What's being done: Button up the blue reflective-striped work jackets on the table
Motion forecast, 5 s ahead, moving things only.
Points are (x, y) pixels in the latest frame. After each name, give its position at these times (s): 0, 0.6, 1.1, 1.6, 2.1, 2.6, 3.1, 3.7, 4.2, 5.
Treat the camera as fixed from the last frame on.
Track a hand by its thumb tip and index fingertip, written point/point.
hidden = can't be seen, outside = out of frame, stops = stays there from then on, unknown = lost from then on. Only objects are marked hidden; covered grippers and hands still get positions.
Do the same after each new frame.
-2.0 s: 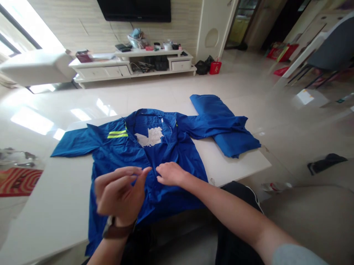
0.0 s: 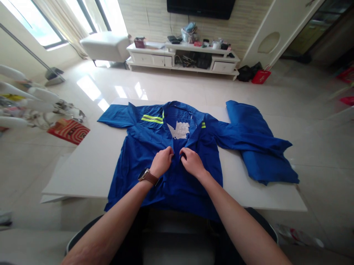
left hand: (172, 154)/(173, 156) (178, 154)/(179, 155) (177, 153)/(179, 153) stops

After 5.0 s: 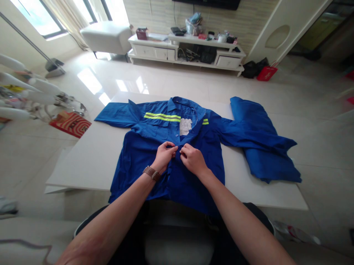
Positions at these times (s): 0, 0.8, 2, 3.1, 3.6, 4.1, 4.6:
left hand: (182, 146)/(174, 146) (180, 155)/(179, 149) (163, 191)/(167, 181) (169, 175)/(175, 164) (170, 171)/(174, 167) (171, 171)/(173, 171) (171, 165)/(174, 165)
right hand: (182, 153)/(180, 156) (182, 148)/(183, 150) (187, 170)/(186, 167) (190, 165)/(189, 166) (186, 165)/(180, 160) (182, 170)/(180, 170) (178, 160)/(176, 161)

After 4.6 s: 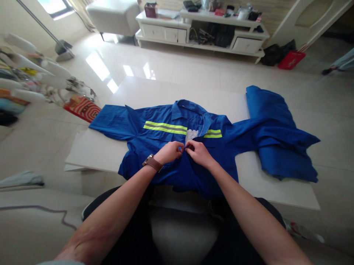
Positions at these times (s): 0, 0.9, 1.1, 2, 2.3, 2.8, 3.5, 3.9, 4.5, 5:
left hand: (179, 154)/(182, 154) (181, 151)/(184, 150) (182, 149)/(184, 151) (184, 147)/(183, 147) (183, 148)/(183, 144) (184, 151)/(184, 144) (178, 163)/(183, 159) (181, 153)/(180, 150) (180, 152)/(178, 153) (186, 151)/(184, 152)
right hand: (187, 149)/(184, 150) (187, 150)/(186, 150) (187, 150)/(186, 151) (186, 150)/(187, 149) (187, 147)/(187, 149) (188, 145)/(187, 147) (185, 154)/(185, 155) (188, 156)/(184, 151) (188, 159)/(189, 162) (189, 149)/(183, 144)

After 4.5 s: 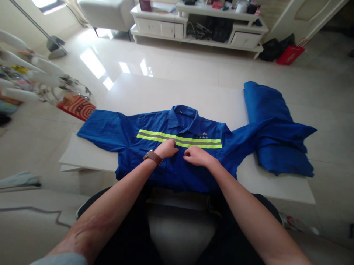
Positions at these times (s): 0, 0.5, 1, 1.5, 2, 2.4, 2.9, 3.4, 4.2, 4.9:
left hand: (176, 150)/(175, 151) (182, 149)/(180, 150) (179, 148)/(182, 150) (179, 149)/(179, 148) (180, 148)/(181, 146) (179, 147)/(182, 147) (179, 146)/(182, 147) (181, 144)/(182, 146) (178, 146)/(183, 145) (183, 145)/(182, 148)
right hand: (185, 157)/(186, 160) (185, 147)/(179, 141) (187, 148)/(185, 149) (188, 148)/(187, 149) (188, 147)/(186, 147) (186, 145)/(184, 145) (186, 144)/(184, 138) (187, 144)/(187, 135) (186, 145)/(185, 136) (186, 144)/(184, 138)

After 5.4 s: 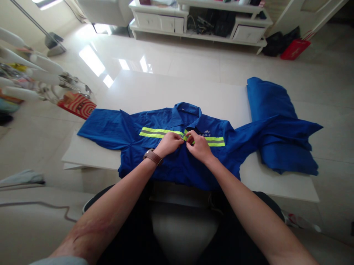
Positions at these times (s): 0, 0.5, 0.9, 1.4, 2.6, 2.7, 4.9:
blue work jacket with reflective stripes: (181, 151) (181, 151) (181, 151) (181, 151) (180, 149) (180, 149) (174, 146)
left hand: (183, 141)/(182, 146) (183, 141)/(181, 146) (183, 142)/(183, 143) (181, 144)/(181, 139) (176, 148)/(176, 136) (174, 144)/(175, 133) (155, 133)/(152, 131)
right hand: (188, 143)/(185, 138) (187, 144)/(185, 142) (187, 144)/(185, 145) (186, 141)/(187, 143) (194, 150)/(199, 137) (198, 144)/(201, 134) (229, 138)/(231, 137)

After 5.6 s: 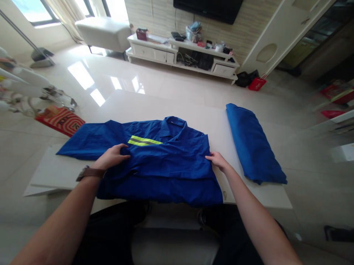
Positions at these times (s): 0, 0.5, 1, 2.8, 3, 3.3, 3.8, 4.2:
blue work jacket with reflective stripes: (163, 162) (165, 163) (167, 165) (173, 161) (170, 163) (176, 167) (177, 163) (177, 164)
left hand: (130, 154)/(128, 149) (119, 169)/(117, 170) (118, 166)/(119, 166) unknown
right hand: (205, 155)/(205, 155) (208, 150)/(208, 143) (210, 147)/(210, 141) (211, 182)/(207, 171) (212, 182)/(207, 171) (211, 182)/(207, 171) (211, 182)/(207, 172) (216, 161)/(208, 149)

